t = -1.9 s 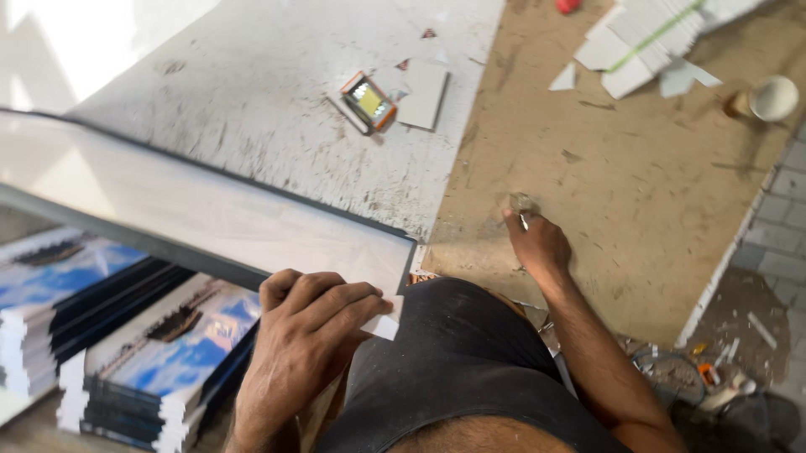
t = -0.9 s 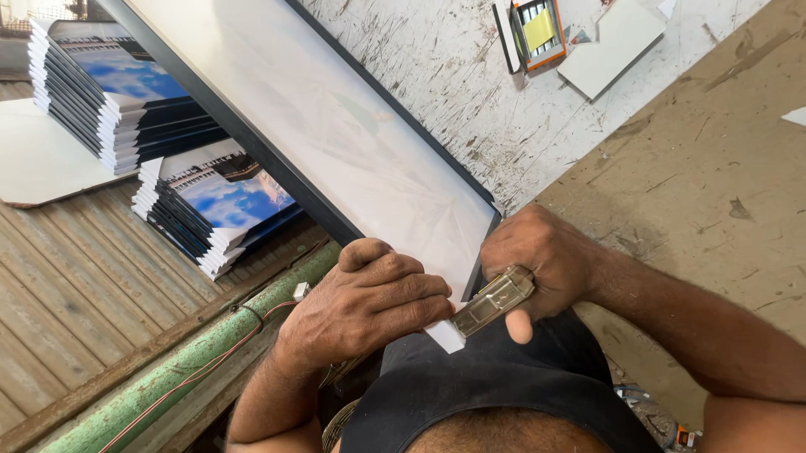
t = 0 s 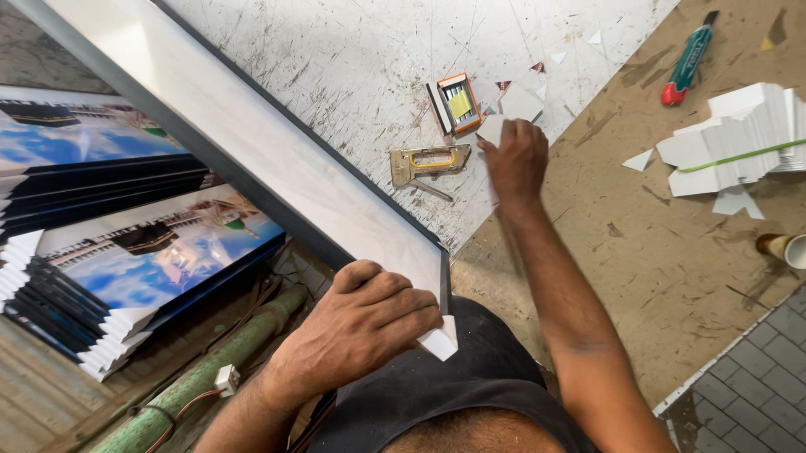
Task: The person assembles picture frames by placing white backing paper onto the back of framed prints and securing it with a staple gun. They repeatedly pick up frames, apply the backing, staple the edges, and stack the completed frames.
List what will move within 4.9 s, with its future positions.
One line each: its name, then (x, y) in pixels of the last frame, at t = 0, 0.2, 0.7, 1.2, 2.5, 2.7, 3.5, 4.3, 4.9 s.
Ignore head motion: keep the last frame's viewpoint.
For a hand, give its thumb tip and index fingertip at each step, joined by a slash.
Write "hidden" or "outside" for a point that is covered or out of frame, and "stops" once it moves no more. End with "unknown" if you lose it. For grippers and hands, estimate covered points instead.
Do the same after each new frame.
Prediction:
black-framed picture: (246, 145) (232, 132) (273, 116) (435, 230) (382, 215) (368, 210) (393, 246) (412, 231) (423, 220)
metal staple gun: (426, 166) (426, 166) (426, 166) (426, 166) (426, 166) (426, 166) (426, 166) (485, 197) (410, 260)
white paper corner protector: (440, 338) (456, 329) (484, 308) hidden hidden hidden hidden hidden hidden
white paper corner protector: (506, 116) (516, 113) (690, 217) outside (397, 196) (384, 200) (396, 250) (358, 267) (367, 274)
left hand: (421, 347)/(438, 314) (437, 339)/(453, 304) (278, 112)/(278, 95) (598, 381)/(593, 373) (411, 208)/(386, 140) (388, 204)/(342, 161) (352, 227)/(377, 202) (339, 262)/(371, 259) (351, 270)/(384, 260)
right hand: (477, 148)/(505, 131) (499, 144)/(511, 140) (720, 260)/(711, 251) (799, 435)/(793, 419) (399, 205)/(408, 195) (402, 212)/(408, 201) (436, 241)/(430, 255) (491, 217)/(500, 206) (428, 285)/(450, 315)

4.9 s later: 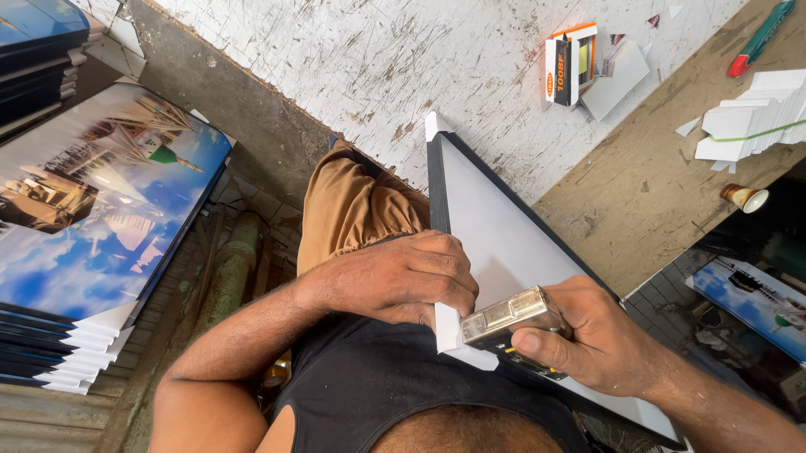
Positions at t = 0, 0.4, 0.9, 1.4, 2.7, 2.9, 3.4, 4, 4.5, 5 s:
black-framed picture: (516, 271) (526, 291) (554, 293) (615, 320) (520, 376) (543, 385) (478, 359) (464, 347) (468, 349) (508, 396)
metal staple gun: (506, 320) (510, 175) (280, 96) stops
white paper corner protector: (458, 340) (454, 334) (462, 301) (431, 173) hidden hidden (436, 373) (429, 357) (431, 361) hidden
left hand: (439, 339)/(468, 316) (431, 332)/(460, 312) (449, 288)/(464, 273) (426, 141)/(438, 109) (512, 403)/(512, 405) (551, 445)/(550, 452) outside outside outside outside
right hand: (519, 336)/(526, 349) (515, 209)/(532, 206) (535, 230)/(549, 209) (653, 381)/(677, 388) (469, 395)/(462, 401) (474, 397)/(467, 403) (461, 370)/(452, 377) (452, 359)/(445, 365) (451, 366)/(446, 373) (511, 381)/(510, 386)

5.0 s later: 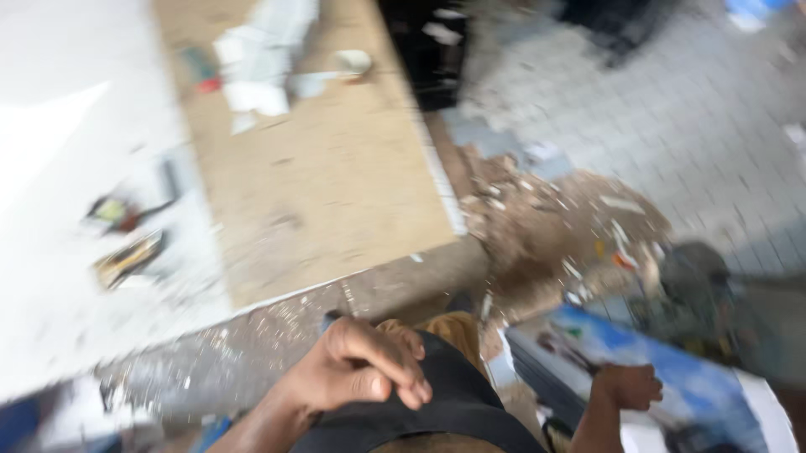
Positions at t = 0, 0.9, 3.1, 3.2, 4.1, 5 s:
white paper corner protector: hidden hidden hidden hidden (92, 313) outside
left hand: (384, 396)/(405, 388) outside outside outside outside outside
right hand: (633, 363)/(642, 369) (129, 436)/(129, 427) (46, 412)/(38, 378) outside (127, 355)/(119, 323) (36, 395)/(43, 388)

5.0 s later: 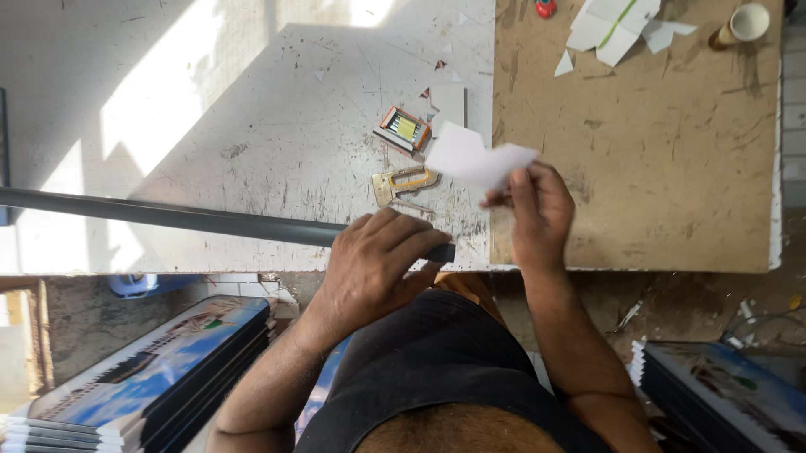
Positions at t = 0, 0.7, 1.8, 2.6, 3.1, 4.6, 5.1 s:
black-framed picture: (214, 221) (265, 237) (230, 252) (213, 265) (241, 270) (208, 273) (304, 249)
metal staple gun: (403, 184) (403, 184) (403, 184) (376, 221) (428, 290) (392, 212) (392, 212)
white paper corner protector: (479, 159) (467, 249) (447, 291) (424, 333) (423, 339) (426, 305) (638, 242)
white paper corner protector: hidden (445, 122) (445, 122) (445, 122) (445, 122) (453, 116) outside
left hand: (436, 262)/(443, 236) (456, 256)/(449, 222) (438, 310)/(451, 268) (416, 354)/(415, 318) (412, 341)/(414, 320) (330, 299)/(321, 267) (431, 247)/(428, 240)
right hand: (519, 176)/(511, 172) (470, 255)/(486, 245) (441, 269)/(445, 284) (392, 238)/(398, 229) (462, 312)/(454, 288) (474, 113)/(476, 110) (788, 271)/(782, 260)

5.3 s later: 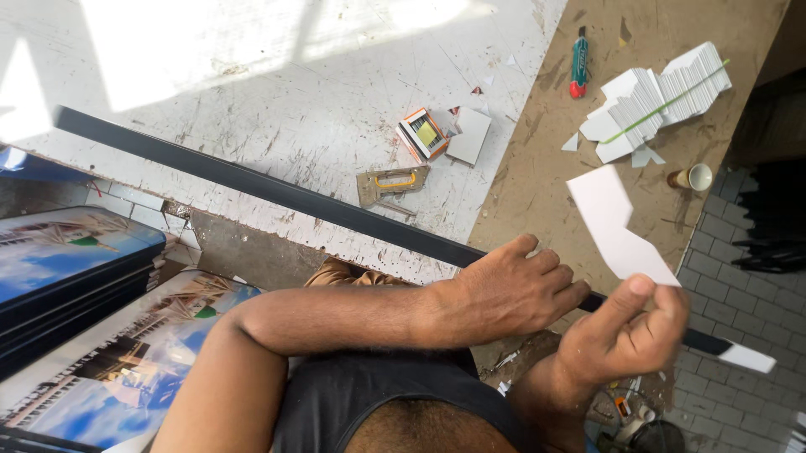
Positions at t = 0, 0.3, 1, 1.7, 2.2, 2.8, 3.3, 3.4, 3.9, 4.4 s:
black-framed picture: (403, 235) (534, 263) (453, 267) (271, 235) (275, 233) (299, 249) (307, 258) (306, 256) (322, 258) (324, 248)
metal staple gun: (390, 185) (390, 185) (390, 185) (390, 185) (390, 185) (390, 185) (413, 177) (426, 176) (332, 249) (310, 282)
white paper corner protector: (749, 359) (727, 358) (657, 356) (281, 293) hidden hidden hidden hidden hidden hidden
white paper corner protector: (617, 229) (596, 213) (626, 216) (373, 249) (371, 224) (384, 300) (334, 336) (335, 336) (346, 338) (349, 339)
left hand: (539, 294)/(556, 280) (314, 212)/(311, 195) (284, 218)/(277, 196) (282, 250)/(226, 188) (277, 245)/(259, 221) (273, 277)/(279, 243) (246, 305)/(271, 294) (243, 305)/(272, 297) (258, 315)/(291, 299) (266, 320)/(294, 301)
right hand: (650, 295)/(646, 289) (619, 246)/(620, 249) (626, 239)/(622, 247) (296, 249)/(296, 238) (298, 244)/(301, 234) (321, 253)/(332, 277) (426, 211)/(424, 177) (428, 208)/(430, 176) (349, 274)/(377, 281) (335, 291)/(366, 305)

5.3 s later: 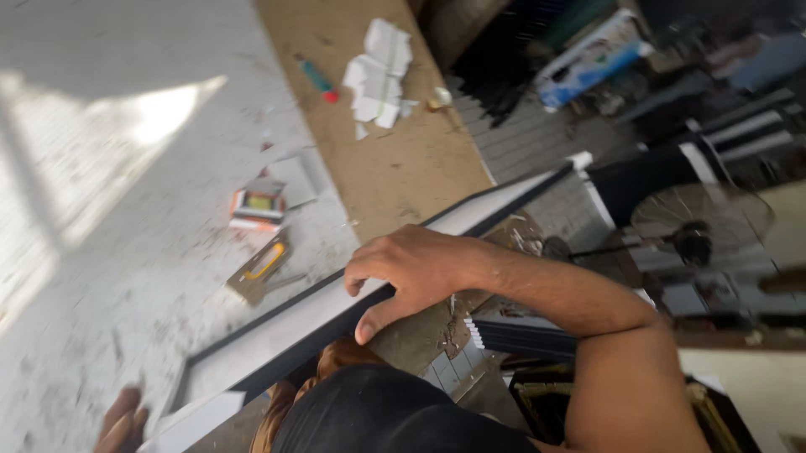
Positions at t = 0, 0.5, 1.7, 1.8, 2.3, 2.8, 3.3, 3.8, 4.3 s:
black-framed picture: (359, 296) (470, 217) (198, 310) (157, 314) (53, 229) (138, 181) (222, 185) (225, 190) (190, 198)
white paper corner protector: (581, 160) (711, 183) hidden hidden hidden hidden hidden hidden hidden
white paper corner protector: (293, 181) (293, 181) (293, 181) (293, 181) (171, 182) (288, 150) (386, 193) (374, 197) (383, 213)
left hand: (218, 414)/(204, 400) (310, 216)/(303, 196) outside outside (358, 235)/(344, 207) (353, 214)/(348, 188) (376, 213)/(361, 178) (356, 223)/(361, 209) (363, 257)/(360, 224)
right hand: (370, 331)/(370, 293) (456, 220)/(460, 189) (371, 268)/(363, 266) (359, 244)/(354, 239) (180, 219)/(184, 207) (315, 160)/(307, 162) (366, 232)/(372, 218) (361, 239)/(370, 223) (360, 247)/(347, 252)

